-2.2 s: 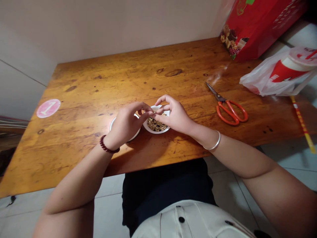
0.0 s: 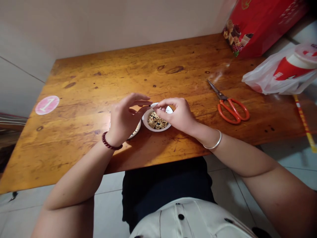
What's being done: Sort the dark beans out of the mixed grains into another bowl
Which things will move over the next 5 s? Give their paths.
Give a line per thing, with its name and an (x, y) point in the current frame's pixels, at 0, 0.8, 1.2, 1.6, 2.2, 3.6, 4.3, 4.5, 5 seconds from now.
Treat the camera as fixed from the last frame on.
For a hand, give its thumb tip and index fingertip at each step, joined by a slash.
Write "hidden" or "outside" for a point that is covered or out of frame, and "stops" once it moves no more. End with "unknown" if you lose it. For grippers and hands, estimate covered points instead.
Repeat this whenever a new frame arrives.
left hand: (149, 107)/(149, 101) (146, 107)/(147, 104) (146, 112)/(148, 112) (144, 110)/(147, 110) unknown
right hand: (155, 110)/(153, 109) (151, 111)/(151, 111) (153, 111)/(149, 108) (152, 114)/(149, 113) (154, 110)/(151, 109) (154, 114)/(156, 119) (158, 112)/(158, 119) (158, 112)/(159, 118) (156, 111)/(156, 115)

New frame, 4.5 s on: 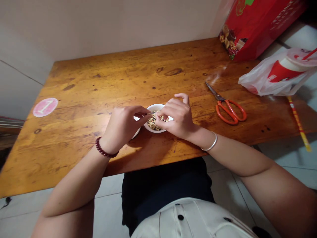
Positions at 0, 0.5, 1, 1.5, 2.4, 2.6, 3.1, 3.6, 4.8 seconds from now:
left hand: (150, 116)/(149, 116) (148, 114)/(147, 113) (147, 113)/(148, 111) (149, 111)/(148, 109) (153, 112)/(151, 108) (152, 111)/(151, 107) (150, 111)/(151, 110) (151, 112)/(153, 112) (150, 114)/(153, 113)
right hand: (159, 113)/(159, 120) (156, 112)/(156, 116) (151, 114)/(152, 114) (150, 112)/(151, 111) (152, 109)/(152, 108) (152, 111)/(154, 105) (152, 115)/(162, 103) (153, 114)/(163, 104) (153, 116)/(162, 105)

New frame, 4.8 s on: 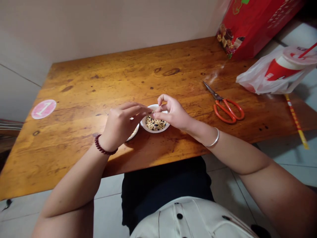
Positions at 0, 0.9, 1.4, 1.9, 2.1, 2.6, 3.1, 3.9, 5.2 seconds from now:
left hand: (148, 115)/(150, 113) (147, 115)/(151, 114) (146, 113)/(152, 112) (145, 110)/(147, 106) (152, 118)/(152, 116) (158, 121)/(157, 119) (156, 120)/(155, 120) (121, 123)/(123, 131) (151, 112)/(147, 110)
right hand: (150, 117)/(160, 106) (151, 118)/(159, 106) (150, 117)/(158, 105) (150, 110)/(149, 105) (151, 106)/(155, 96) (151, 106)/(153, 100) (149, 110)/(149, 110) (150, 111)/(150, 110) (153, 111)/(154, 113)

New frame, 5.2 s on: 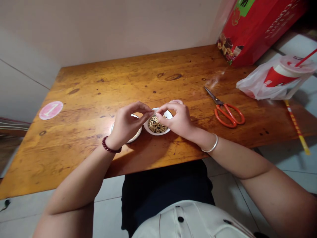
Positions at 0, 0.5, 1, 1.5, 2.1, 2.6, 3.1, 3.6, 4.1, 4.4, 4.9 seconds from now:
left hand: (154, 115)/(151, 113) (155, 115)/(150, 111) (155, 115)/(152, 112) (151, 114)/(151, 113) (132, 124)/(131, 122) (136, 120)/(137, 121) (152, 114)/(151, 112) (153, 115)/(150, 113) (152, 113)/(151, 112) (151, 117)/(151, 116) (143, 116)/(142, 115)

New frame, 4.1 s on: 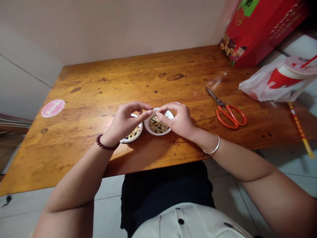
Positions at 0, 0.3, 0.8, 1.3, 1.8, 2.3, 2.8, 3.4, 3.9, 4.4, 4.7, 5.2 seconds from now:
left hand: (154, 113)/(153, 111) (152, 117)/(152, 116) (144, 115)/(144, 114) (134, 128)/(129, 131) (154, 111)/(147, 110) (154, 110)/(148, 110) (155, 111)/(149, 110) (156, 111)/(149, 112) (155, 114)/(153, 115) (152, 118)/(152, 116) (142, 111)/(141, 111) (147, 117)/(146, 117)
right hand: (156, 114)/(156, 115) (157, 116)/(152, 113) (153, 117)/(152, 117) (155, 117)/(155, 117) (155, 115)/(156, 117) (157, 113)/(159, 116) (157, 113)/(159, 115) (157, 115)/(159, 117) (155, 116)/(154, 117) (154, 120)/(151, 118) (155, 115)/(154, 116) (153, 119)/(153, 120)

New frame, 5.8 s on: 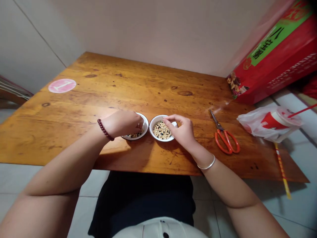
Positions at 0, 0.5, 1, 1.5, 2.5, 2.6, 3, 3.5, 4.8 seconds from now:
left hand: (138, 128)/(132, 130) (163, 115)/(161, 120) (165, 118)/(162, 121) (166, 120)/(164, 120) (163, 118)/(160, 117) (163, 118)/(161, 117) (164, 117)/(162, 118) (164, 118)/(163, 120) (161, 118)/(159, 116)
right hand: (164, 121)/(163, 121) (166, 121)/(166, 125) (166, 121)/(167, 125) (165, 121)/(166, 124) (162, 123)/(161, 122) (162, 123)/(161, 122) (161, 125)/(168, 117) (162, 125)/(170, 118) (161, 122)/(160, 121)

